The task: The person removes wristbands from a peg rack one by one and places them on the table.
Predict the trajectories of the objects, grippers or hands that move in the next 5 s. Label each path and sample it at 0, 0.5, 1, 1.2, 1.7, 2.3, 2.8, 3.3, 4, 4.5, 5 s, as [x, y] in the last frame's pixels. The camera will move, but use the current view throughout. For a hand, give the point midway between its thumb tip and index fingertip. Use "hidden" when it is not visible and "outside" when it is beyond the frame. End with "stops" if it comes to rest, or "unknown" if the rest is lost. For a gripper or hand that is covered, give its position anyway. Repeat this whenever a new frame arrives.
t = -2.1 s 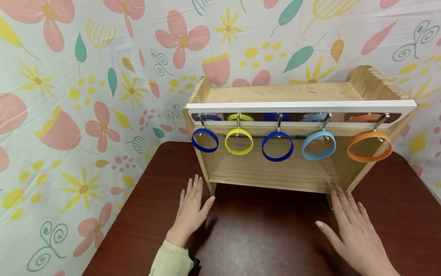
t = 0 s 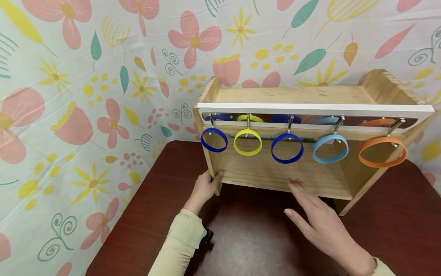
right hand: [293, 197] [279, 193] [268, 182] [265, 178] [252, 166] [240, 157] [236, 154] [234, 151] [229, 150] [227, 153] [229, 149]

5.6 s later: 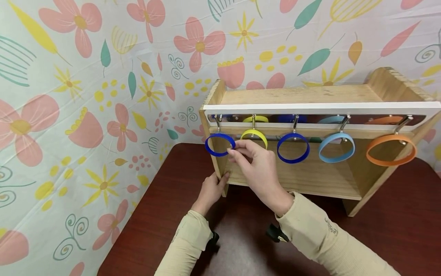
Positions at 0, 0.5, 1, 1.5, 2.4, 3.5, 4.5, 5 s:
dark blue wristband: [220, 145] [224, 153] [229, 164] [236, 168] [241, 173] [245, 180] [244, 185] [243, 189]
right hand: [237, 150] [241, 158] [247, 169] [254, 174] [260, 178] [263, 183] [262, 187] [261, 191]

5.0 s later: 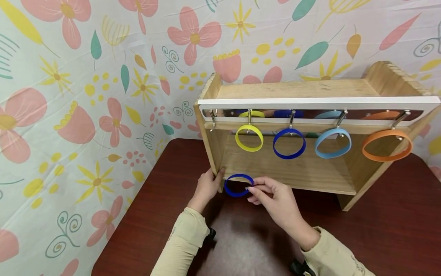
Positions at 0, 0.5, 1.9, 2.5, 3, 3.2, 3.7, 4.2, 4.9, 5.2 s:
dark blue wristband: [239, 186] [238, 190] [234, 209] [234, 212] stops
right hand: [257, 187] [255, 191] [249, 208] [249, 211] [248, 213] [249, 213] [250, 213] [252, 214] [255, 208] [256, 206]

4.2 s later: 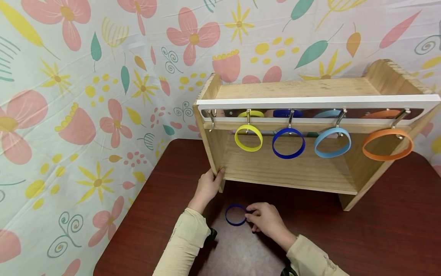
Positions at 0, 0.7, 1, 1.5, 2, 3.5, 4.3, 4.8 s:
right hand: [253, 214] [256, 208] [256, 206] [259, 200] [263, 193] [270, 168] [272, 157] [272, 152]

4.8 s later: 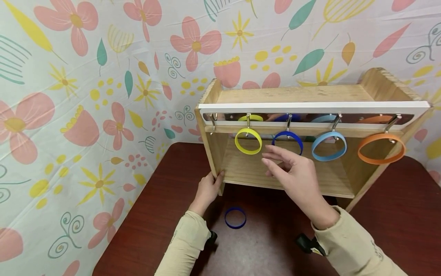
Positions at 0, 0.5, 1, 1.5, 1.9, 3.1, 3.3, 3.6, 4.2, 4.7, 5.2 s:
yellow wristband: [249, 141] [249, 141] [247, 142] [247, 143] [249, 144] [249, 150] [249, 153] [250, 155] [251, 159] [254, 162] [257, 164]
right hand: [271, 154] [267, 153] [262, 154] [262, 155] [266, 154] [269, 157] [268, 159] [269, 162] [270, 165] [274, 168] [277, 171]

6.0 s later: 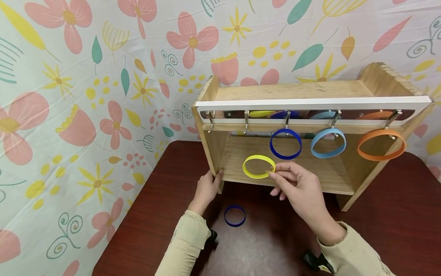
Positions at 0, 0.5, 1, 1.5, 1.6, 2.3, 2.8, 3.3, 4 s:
yellow wristband: [259, 166] [259, 169] [260, 171] [261, 173] [262, 173] [266, 177] [267, 184] [264, 191] [262, 198]
right hand: [279, 172] [279, 175] [280, 176] [281, 179] [281, 179] [285, 182] [285, 188] [282, 196] [280, 202]

